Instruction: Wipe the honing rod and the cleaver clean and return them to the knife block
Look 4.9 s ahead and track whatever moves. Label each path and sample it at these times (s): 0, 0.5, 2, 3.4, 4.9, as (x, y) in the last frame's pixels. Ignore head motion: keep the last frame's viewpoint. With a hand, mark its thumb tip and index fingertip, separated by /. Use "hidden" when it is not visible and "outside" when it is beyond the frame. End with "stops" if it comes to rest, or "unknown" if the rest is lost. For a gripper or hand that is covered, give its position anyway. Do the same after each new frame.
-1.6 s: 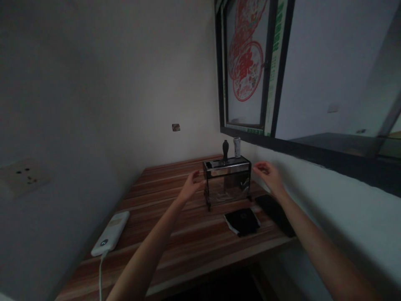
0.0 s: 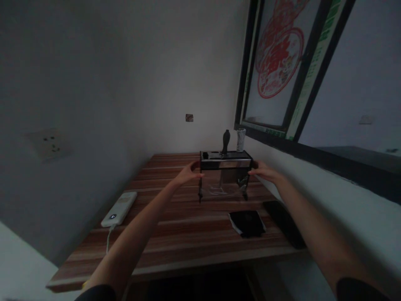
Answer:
black and steel knife block: (225, 175) (186, 176) (161, 179) stops
black cloth with white edging: (247, 223) (247, 223) (247, 223) (247, 224) (160, 220)
black-handled honing rod: (225, 151) (186, 153) (160, 158) stops
left hand: (205, 176)/(204, 162) (164, 176)/(168, 164) (139, 181)/(142, 173) (234, 214)/(231, 210) (150, 212)/(150, 206)
right hand: (247, 173)/(242, 164) (207, 174)/(204, 162) (181, 178)/(180, 165) (253, 215)/(250, 211) (173, 214)/(171, 204)

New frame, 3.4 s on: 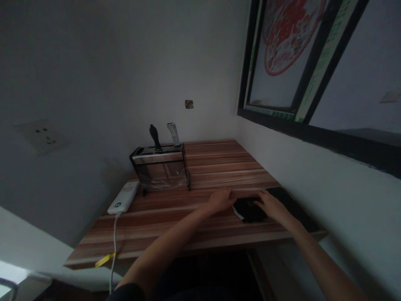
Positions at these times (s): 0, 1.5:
black cloth with white edging: (249, 210) (162, 207)
left hand: (236, 200)/(233, 197) (154, 199)/(153, 194)
right hand: (256, 201)/(252, 197) (176, 201)/(173, 192)

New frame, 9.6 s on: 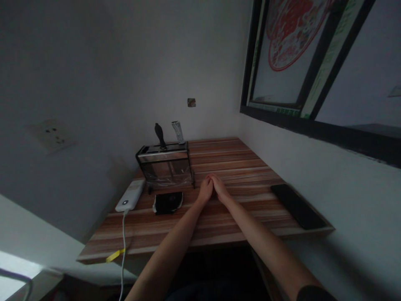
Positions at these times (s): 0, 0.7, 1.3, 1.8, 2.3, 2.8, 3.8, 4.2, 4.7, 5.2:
black and steel knife block: (166, 166) (166, 166) (166, 166) (166, 166) (167, 166) (166, 166) (191, 160) (206, 162) (207, 165) (208, 166)
black-handled honing rod: (162, 145) (162, 145) (162, 145) (162, 145) (162, 146) (163, 146) (187, 140) (203, 140) (206, 143) (206, 144)
right hand: (210, 176)/(207, 179) (211, 177)/(207, 179) (210, 175)/(208, 178) (214, 163)/(213, 165) (189, 168)/(190, 154) (186, 166)/(184, 152) (210, 159)/(207, 147) (227, 160)/(223, 148) (228, 164)/(224, 152) (228, 165)/(224, 153)

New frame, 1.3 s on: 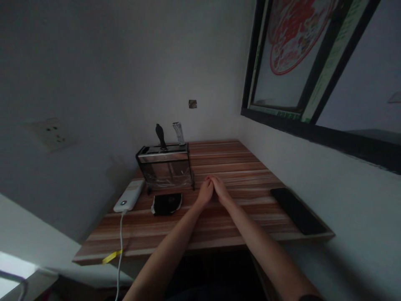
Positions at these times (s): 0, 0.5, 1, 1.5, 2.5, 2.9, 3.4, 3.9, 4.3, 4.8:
black and steel knife block: (166, 167) (166, 167) (166, 167) (166, 168) (191, 162) (206, 164) (207, 167) stops
black-handled honing rod: (163, 146) (163, 146) (163, 147) (163, 147) (187, 142) (204, 142) (206, 145) stops
left hand: (218, 179)/(218, 179) (176, 174)/(176, 178) (143, 169)/(143, 158) (146, 170)/(149, 161) (171, 164)/(173, 155) (187, 165)/(187, 154) (189, 168)/(188, 157) stops
right hand: (210, 177)/(208, 181) (214, 165)/(213, 168) (189, 169)/(190, 156) (185, 167)/(184, 154) (210, 161)/(208, 149) (228, 162)/(224, 150) (228, 166)/(224, 154) stops

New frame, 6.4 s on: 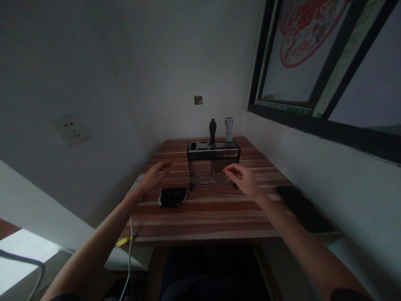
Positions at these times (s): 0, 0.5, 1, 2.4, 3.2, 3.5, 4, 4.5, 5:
black cloth with white edging: (173, 196) (170, 198) (171, 198) (221, 207) stops
black-handled honing rod: (212, 141) (212, 141) (212, 141) (212, 141) (212, 141) (212, 144) (210, 146) (210, 134) (207, 115)
left hand: (170, 171)/(172, 164) (165, 192)/(168, 187) (167, 197)/(168, 192) (204, 178)/(210, 177) (221, 142)/(223, 149) (212, 140)/(212, 146) (212, 140)/(209, 144) (211, 126)/(207, 129) (204, 94)/(200, 100)
right hand: (225, 172)/(223, 173) (180, 194)/(178, 193) (183, 200)/(181, 193) (227, 202)/(225, 197) stops

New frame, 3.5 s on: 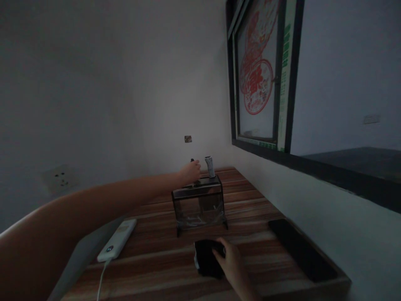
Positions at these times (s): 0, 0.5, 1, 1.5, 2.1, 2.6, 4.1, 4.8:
black cloth with white edging: (210, 258) (209, 257) (209, 257) (209, 257) (209, 258) (209, 257) (202, 261) (204, 265)
black-handled honing rod: (195, 181) (195, 182) (193, 171) (189, 156) (190, 143) (186, 151) (200, 248) (202, 248)
left hand: (196, 177)/(196, 182) (197, 176)/(194, 180) (195, 164)/(191, 167) (185, 140)/(182, 144) (180, 122)/(177, 126) (186, 171)/(181, 181) (206, 292)/outside (208, 298)/outside
right hand: (217, 249)/(213, 240) (217, 249)/(213, 242) (217, 250)/(213, 241) (217, 249)/(214, 240) (217, 249)/(214, 240) (217, 253)/(214, 241) (222, 241)/(206, 249) (229, 247)/(204, 259)

